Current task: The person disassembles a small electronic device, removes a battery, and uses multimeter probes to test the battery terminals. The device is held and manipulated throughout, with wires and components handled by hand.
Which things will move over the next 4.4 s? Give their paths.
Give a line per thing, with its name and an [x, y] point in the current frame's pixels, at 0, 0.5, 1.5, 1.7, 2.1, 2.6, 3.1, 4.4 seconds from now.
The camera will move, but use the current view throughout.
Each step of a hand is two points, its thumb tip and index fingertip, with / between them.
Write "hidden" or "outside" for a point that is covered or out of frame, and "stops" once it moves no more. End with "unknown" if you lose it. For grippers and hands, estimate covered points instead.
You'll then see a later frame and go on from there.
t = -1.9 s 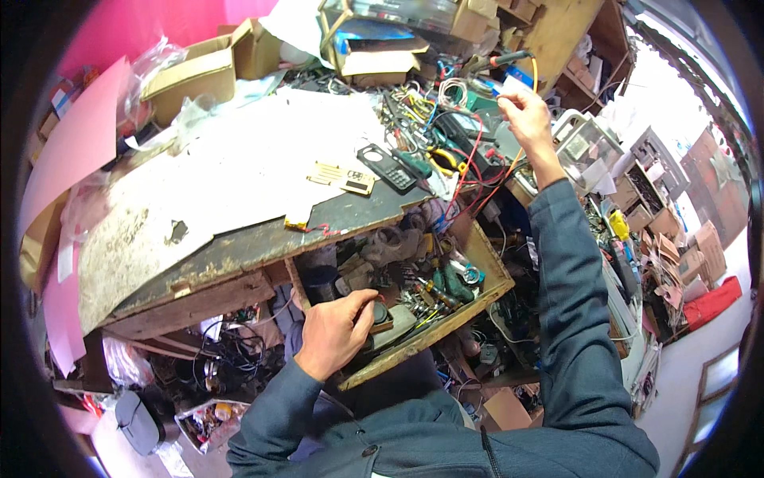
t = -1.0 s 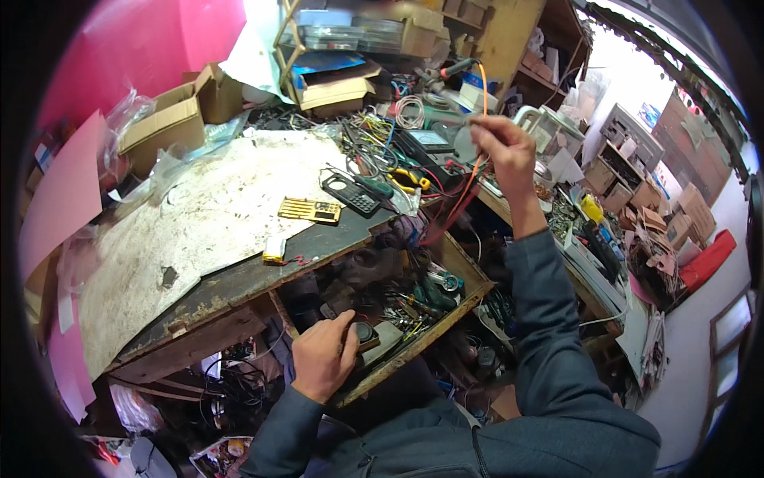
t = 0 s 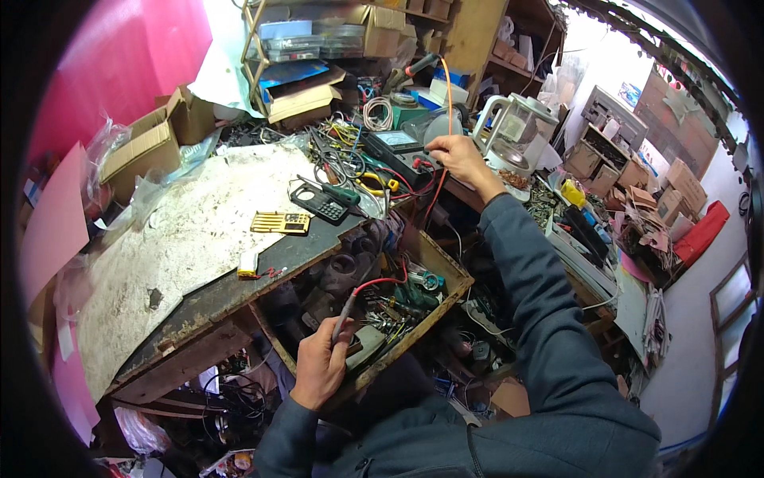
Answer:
grey multimeter probe with red tip and lead: [343, 317] [354, 318] [356, 326] [355, 325] [350, 322] [342, 322] [333, 323] [360, 278]
grey multimeter probe with black tip and lead: [345, 320] [357, 320] [358, 328] [357, 327] [352, 325] [345, 324] [339, 323] [365, 300]
left hand: [348, 330]/[351, 323] [354, 334]/[356, 324] [356, 345]/[358, 330] [354, 344]/[357, 330] [353, 339]/[355, 328] [345, 343]/[349, 336] [344, 340]/[349, 335] [293, 296]/[288, 280]
right hand: [432, 151]/[430, 146] [425, 165]/[420, 160] [410, 161]/[426, 160] [414, 157]/[424, 162] [419, 157]/[424, 163] [414, 165]/[415, 158] [410, 163]/[418, 161] [370, 262]/[354, 274]

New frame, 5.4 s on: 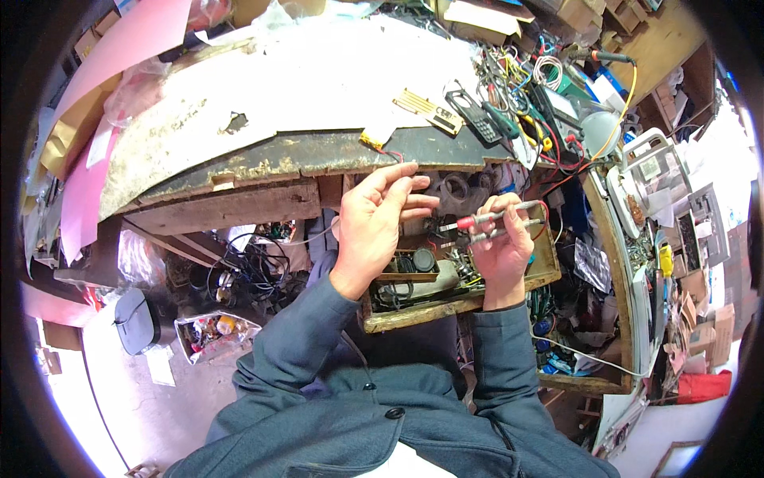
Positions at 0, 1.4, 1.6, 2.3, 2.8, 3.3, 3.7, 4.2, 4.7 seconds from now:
grey multimeter probe with red tip and lead: [492, 216] [485, 184] [476, 177] [479, 186] [484, 187] [494, 187] [489, 191] [487, 190] [503, 189]
grey multimeter probe with black tip and lead: [489, 234] [482, 204] [476, 198] [478, 206] [481, 208] [484, 209] [478, 211] [476, 210] [490, 209]
small silver pouch battery with yellow tape and wires: [376, 135] [384, 139] [379, 141] [373, 127] [383, 134] [393, 146] [394, 145] [395, 146] [402, 147]
left hand: [407, 178]/[417, 166] [388, 174]/[388, 160] [375, 174]/[386, 152] [394, 80]/[397, 65] [384, 150]/[381, 140] [398, 181]/[409, 171] [404, 181]/[415, 178] [416, 190]/[420, 182] [423, 179]/[424, 174]
right hand: [513, 206]/[497, 206] [496, 192]/[487, 176] [484, 182]/[476, 167] [486, 191]/[477, 177] [494, 193]/[485, 176] [503, 197]/[496, 174] [492, 198]/[487, 177] [487, 195]/[483, 177] [507, 198]/[504, 176]

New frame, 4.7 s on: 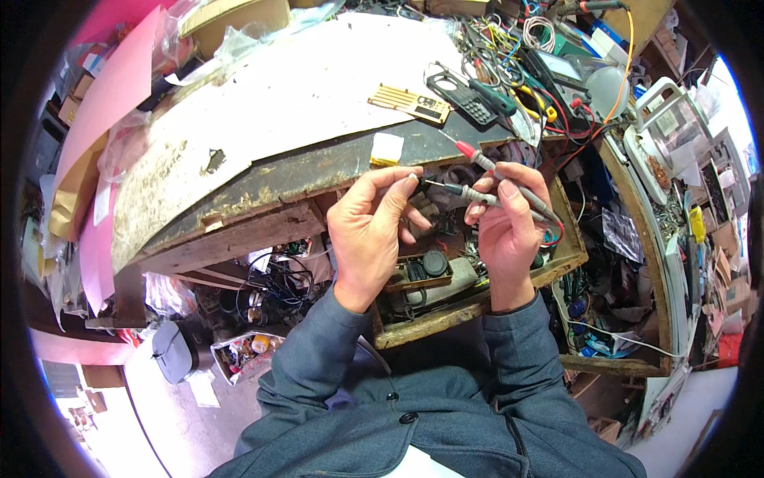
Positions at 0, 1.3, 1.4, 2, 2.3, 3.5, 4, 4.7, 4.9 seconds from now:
grey multimeter probe with red tip and lead: [504, 177] [493, 192] [486, 196] [468, 214] [468, 213] [458, 213] [480, 194] [496, 167] [494, 150]
grey multimeter probe with black tip and lead: [493, 202] [478, 209] [474, 215] [457, 227] [458, 227] [446, 223] [457, 226] [446, 232] [450, 233]
left hand: [411, 182]/[414, 175] [412, 176]/[414, 168] [409, 175]/[414, 170] [405, 174]/[408, 168] [402, 169]/[404, 166] [398, 175]/[401, 170] [397, 178]/[397, 172] [400, 186]/[399, 180] [405, 186]/[403, 178]
right hand: [510, 186]/[503, 162] [477, 194]/[481, 173] [471, 199]/[475, 179] [456, 212]/[458, 193] [451, 207]/[456, 192] [440, 216]/[444, 189] [463, 197]/[468, 169] [486, 164]/[474, 158] [485, 150]/[473, 147]

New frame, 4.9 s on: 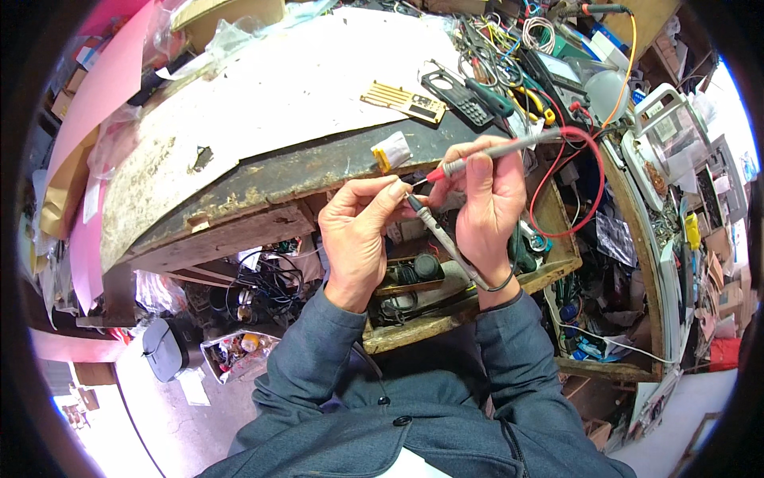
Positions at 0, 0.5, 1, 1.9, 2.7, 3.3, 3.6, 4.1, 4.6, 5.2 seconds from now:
grey multimeter probe with red tip and lead: [489, 153] [455, 110] [449, 112] [406, 112] [490, 147] [472, 198] [467, 198] [462, 202] [456, 204] [476, 194]
small silver pouch battery with yellow tape and wires: [390, 152] [389, 153] [389, 155] [383, 166] [396, 160] [403, 155] stops
left hand: [396, 188]/[395, 179] [399, 191]/[398, 181] [399, 193]/[398, 183] [390, 193]/[390, 187] [391, 190]/[391, 179] [392, 182]/[395, 167] [393, 182]/[395, 167] [391, 180]/[391, 166] [393, 184]/[394, 167] [405, 176]/[397, 149]
right hand: [480, 153]/[468, 149] [435, 125]/[427, 122] [433, 126]/[423, 124] [401, 141]/[405, 139] [449, 150]/[444, 140] [424, 201]/[441, 177] [422, 199]/[438, 175] [416, 203]/[436, 182] [415, 203]/[433, 181] [430, 192]/[452, 168]

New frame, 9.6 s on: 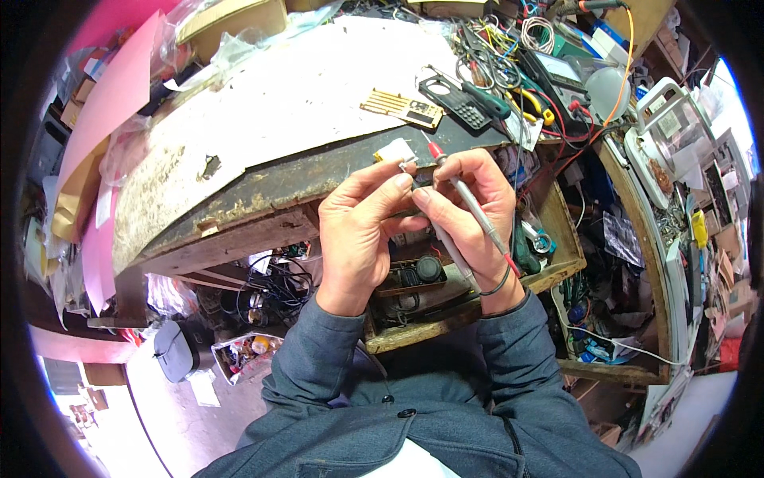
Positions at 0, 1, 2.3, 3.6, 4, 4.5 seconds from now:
grey multimeter probe with red tip and lead: [468, 198] [472, 203] [489, 185] [484, 194] [485, 195] [466, 207]
right hand: [423, 192]/[442, 176] [426, 191]/[447, 185] [448, 179]/[443, 166] [440, 185]/[438, 171] [439, 186]/[437, 173] [430, 194]/[430, 174]

